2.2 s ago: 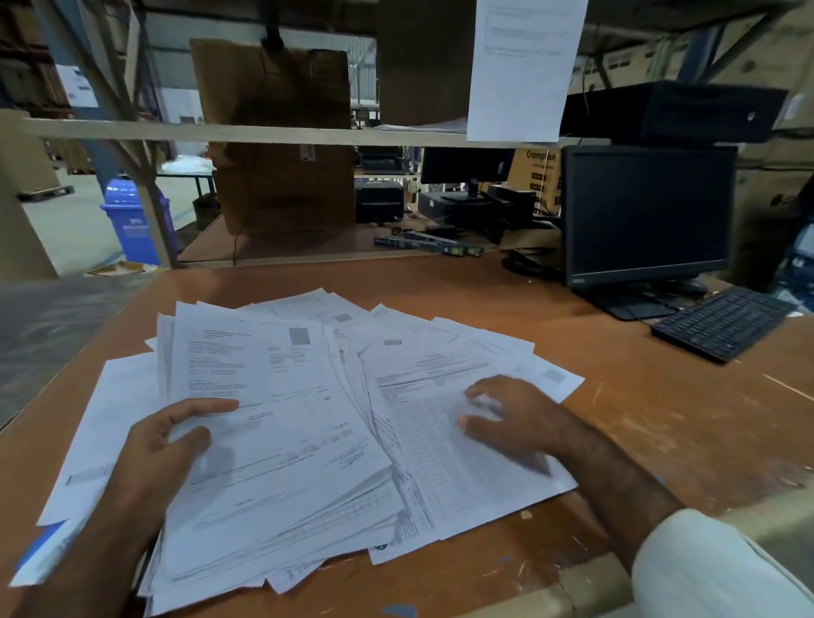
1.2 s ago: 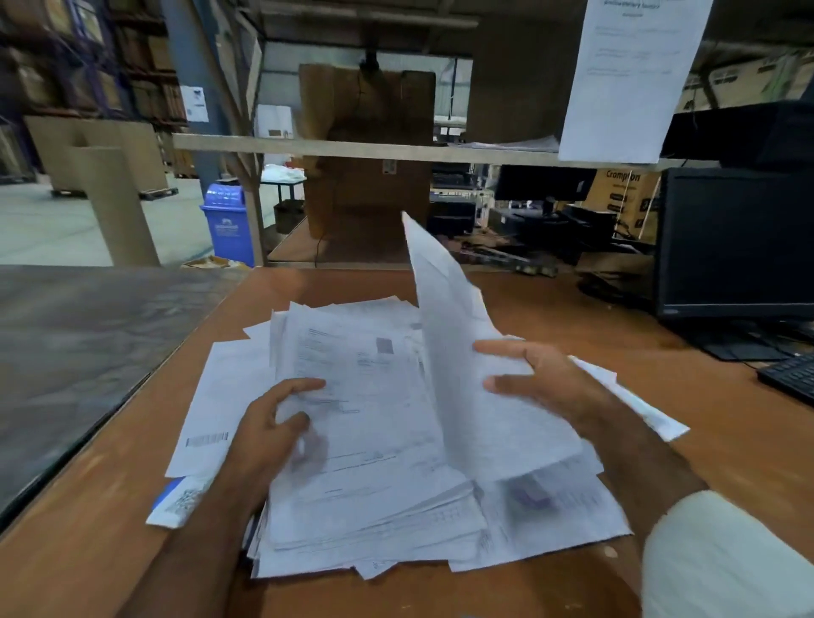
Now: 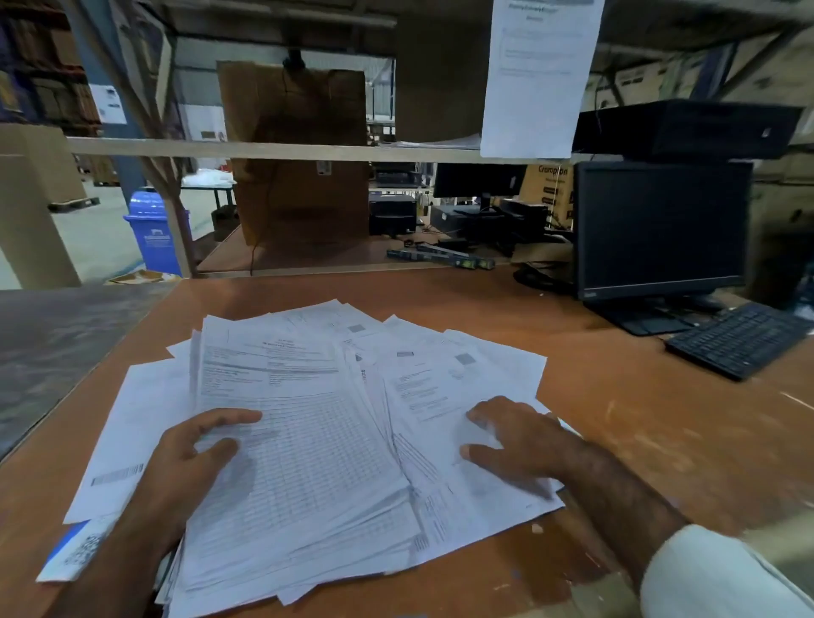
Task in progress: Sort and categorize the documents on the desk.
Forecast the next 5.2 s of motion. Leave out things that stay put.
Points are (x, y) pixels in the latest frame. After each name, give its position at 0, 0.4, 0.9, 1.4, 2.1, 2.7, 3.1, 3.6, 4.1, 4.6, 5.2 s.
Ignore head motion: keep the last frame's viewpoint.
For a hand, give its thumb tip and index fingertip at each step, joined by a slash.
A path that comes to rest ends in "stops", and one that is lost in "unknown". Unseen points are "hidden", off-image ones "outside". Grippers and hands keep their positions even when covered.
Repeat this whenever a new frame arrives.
stack of printed documents: (290, 465) (291, 467) (292, 466) (298, 463) (294, 463) (275, 459) (284, 464) (292, 462) (293, 463) (303, 462) (308, 494)
invoice with QR code: (471, 440) (475, 438) (485, 426) (420, 301) (292, 427) (274, 428) (281, 434) (292, 436) (293, 439) (295, 439) hidden
sheet with QR code and short barcode: hidden hidden hidden hidden (439, 377) (472, 417) (487, 424) (492, 427) (486, 446) (414, 356) (315, 453)
left hand: (233, 445)/(256, 423) (235, 443)/(259, 421) (236, 443)/(258, 423) (240, 440)/(262, 409) (233, 440)/(259, 417) (223, 430)/(243, 409) (227, 439)/(249, 420) (236, 440)/(259, 424) (237, 439)/(260, 422) (258, 417)/(263, 388) (253, 399)/(257, 379)
right hand: (461, 448)/(469, 417) (491, 424)/(506, 383) (502, 417)/(505, 374) (468, 311)/(467, 273) (344, 413)/(354, 363) (476, 394)/(510, 403) (461, 431)/(481, 412) (483, 421)/(515, 370) (521, 418)/(483, 384) (455, 337)/(445, 297) (358, 446)/(333, 400)

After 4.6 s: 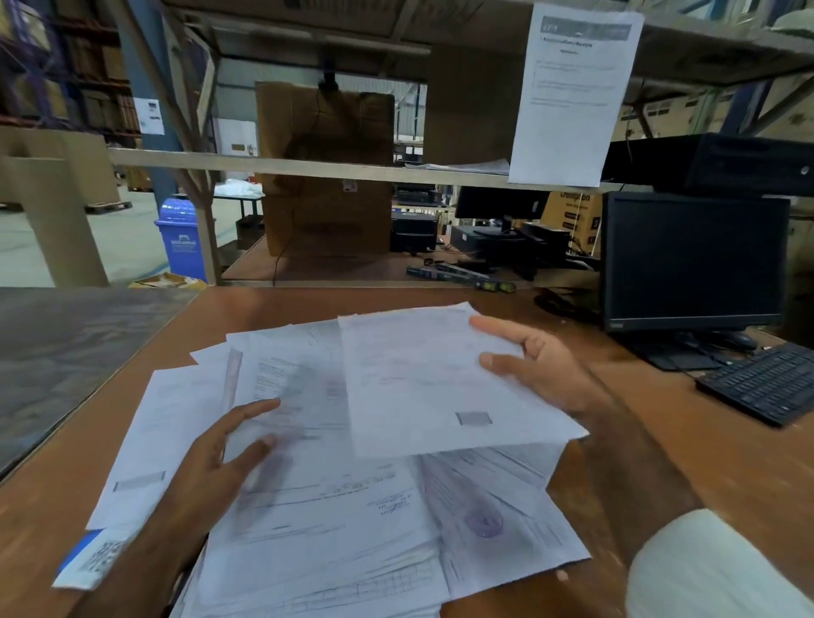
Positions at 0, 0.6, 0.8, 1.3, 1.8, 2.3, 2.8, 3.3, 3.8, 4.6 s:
stack of printed documents: (318, 484) (321, 518) (317, 511) (282, 482) (297, 485) (304, 488) (302, 487) (314, 488) (313, 485) (318, 493)
sheet with QR code and short barcode: (439, 382) (333, 477) (319, 481) (282, 461) (295, 471) (308, 477) (309, 487) (312, 489) (303, 494) hidden
landscape printed form: hidden (449, 372) (449, 372) (474, 427) (483, 449) (491, 452) (489, 405) (473, 418) (421, 432) (302, 470)
left hand: (276, 434)/(283, 404) (272, 415)/(277, 394) (263, 448)/(284, 433) (229, 438)/(248, 419) (240, 444)/(261, 428) (252, 451)/(274, 439) (255, 459)/(281, 433) (254, 458)/(277, 444) (259, 451)/(276, 423) (265, 427)/(279, 420)
right hand: (480, 365)/(471, 323) (374, 471)/(351, 421) (384, 415)/(391, 387) (445, 415)/(468, 406) (486, 408)/(519, 411) (507, 427)/(525, 410) (513, 405)/(504, 320) (513, 415)/(511, 340) (472, 436)/(466, 384) (358, 454)/(360, 404)

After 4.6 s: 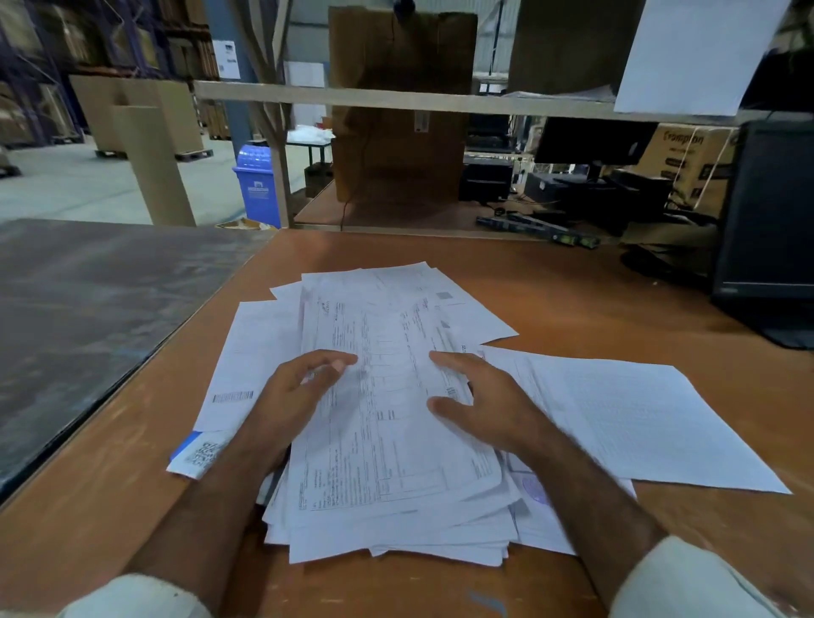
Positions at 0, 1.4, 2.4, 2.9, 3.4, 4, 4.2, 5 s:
stack of printed documents: (388, 427) (390, 429) (385, 428) (391, 441) (316, 384) (344, 397) (353, 411) (364, 418)
sheet with printed table: (649, 420) (601, 441) (605, 333) (400, 405) (304, 355) (337, 370) (347, 388) (370, 399)
signed invoice with QR code: hidden hidden hidden hidden (466, 403) (533, 423) (538, 430) (554, 431)
left hand: (341, 360)/(354, 355) (347, 380)/(351, 348) (348, 381)/(350, 349) (355, 362)/(357, 336) (260, 360)/(277, 343) (291, 364)/(305, 347) (296, 375)/(314, 359) (326, 389)/(341, 375)
right hand: (429, 396)/(432, 348) (596, 434)/(628, 393) (663, 297)/(664, 261) (422, 379)/(421, 338) (424, 330)/(426, 323) (510, 384)/(530, 364) (501, 422)/(502, 374) (565, 392)/(567, 371)

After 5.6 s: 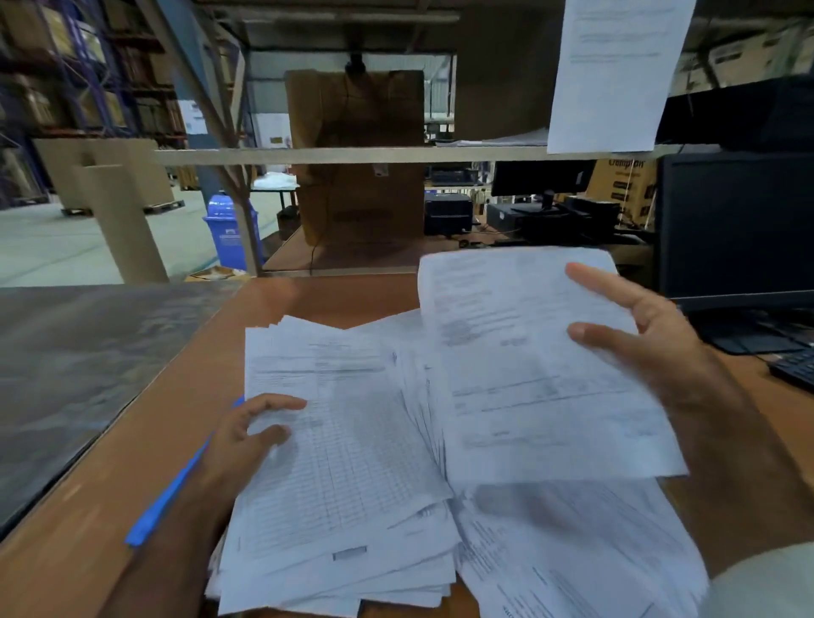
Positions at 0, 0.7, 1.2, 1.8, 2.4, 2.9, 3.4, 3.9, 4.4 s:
stack of printed documents: (337, 465) (339, 474) (310, 465) (300, 442) (319, 460) (315, 460) (322, 458) (321, 474) (299, 445)
signed invoice with QR code: (534, 370) (351, 455) (305, 456) (293, 430) (312, 451) (312, 454) (316, 445) hidden hidden
signed invoice with QR code: hidden hidden (419, 414) (479, 413) (501, 449) (499, 439) (504, 347) (332, 447) (291, 427)
left hand: (293, 432)/(304, 412) (294, 404)/(302, 380) (247, 442)/(272, 416) (245, 422)/(254, 399) (266, 434)/(283, 410) (271, 437)/(288, 418) (273, 428)/(279, 405) (273, 396)/(271, 366) (241, 427)/(246, 383)
right hand: (571, 330)/(572, 270) (384, 424)/(383, 372) (378, 357)/(397, 355) (488, 396)/(519, 402) (510, 426)/(527, 401) (516, 429)/(526, 379) (543, 298)/(527, 265) (362, 421)/(355, 382) (440, 447)/(450, 411)

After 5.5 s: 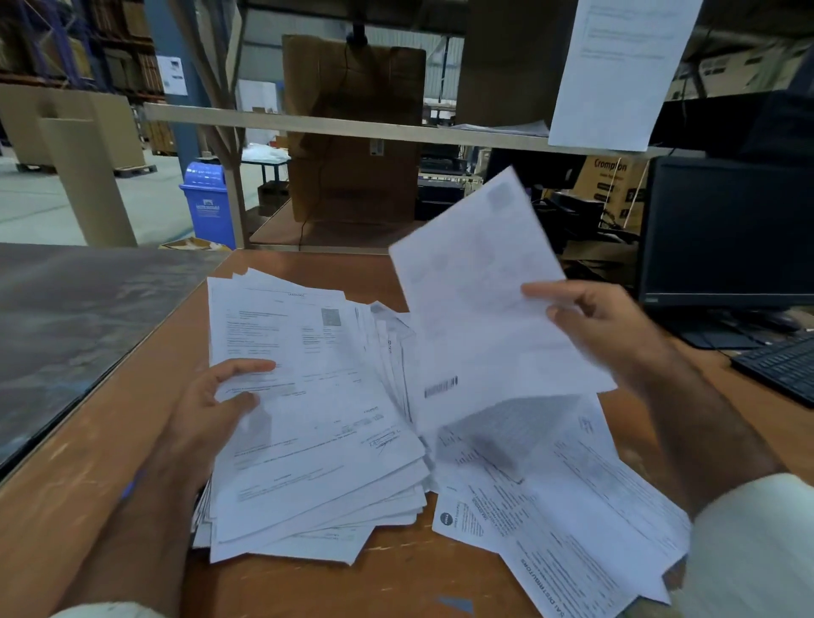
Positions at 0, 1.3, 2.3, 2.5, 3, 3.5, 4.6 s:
stack of printed documents: (309, 418) (273, 406) (300, 424) (305, 429) (327, 437) (315, 426) (310, 428)
sheet with QR code and long barcode: (490, 306) (265, 371) (293, 401) (299, 400) hidden hidden hidden
table sheet with small round stamp: hidden (457, 406) (485, 419) (501, 387) (343, 428) (317, 402) (310, 404)
safety instructions form with QR code: (560, 510) (560, 510) (560, 510) (560, 510) (560, 510) (544, 473) (514, 445)
left hand: (255, 398)/(271, 366) (224, 384)/(231, 349) (261, 402)/(281, 379) (260, 404)/(281, 384) (279, 352)/(285, 330) (265, 400)/(291, 386) (260, 401)/(287, 389)
right hand: (550, 311)/(526, 286) (436, 401)/(451, 383) (503, 395)/(514, 361) (535, 349)/(522, 330) (389, 416)/(386, 369) (486, 402)/(518, 387) (514, 424)/(544, 376)

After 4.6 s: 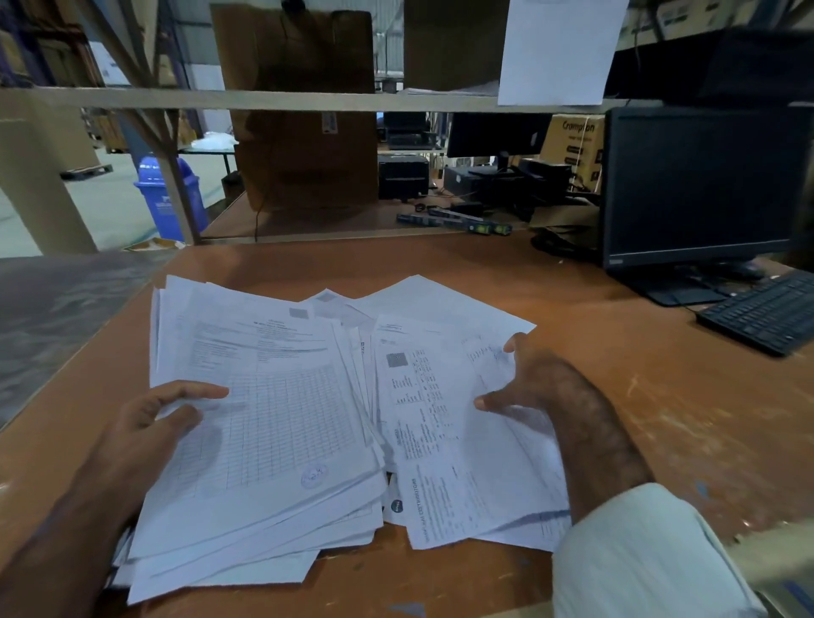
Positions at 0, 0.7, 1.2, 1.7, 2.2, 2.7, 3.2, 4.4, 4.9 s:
stack of printed documents: (257, 433) (271, 434) (268, 446) (269, 439) (262, 441) (262, 443) (257, 441) (265, 435) (269, 428)
safety instructions form with QR code: (464, 433) (439, 332) (247, 418) (241, 412) (250, 420) (252, 418) (254, 408) (221, 407) (165, 423)
lightly printed invoice with QR code: hidden hidden hidden (454, 405) (446, 398) (459, 396) (459, 396) (454, 395) (442, 296)
left hand: (198, 410)/(224, 395) (203, 410)/(228, 395) (189, 367)/(212, 349) (205, 413)/(227, 389) (205, 410)/(228, 390) (206, 410)/(230, 388) (206, 409)/(231, 390) (207, 412)/(234, 389) (205, 417)/(224, 388)
right hand: (475, 406)/(506, 351) (471, 298)/(457, 254) (339, 383)/(334, 346) (406, 391)/(426, 354) (452, 361)/(491, 361) (447, 381)/(474, 360) (468, 376)/(506, 338) (457, 389)/(485, 342) (446, 268)/(433, 224)

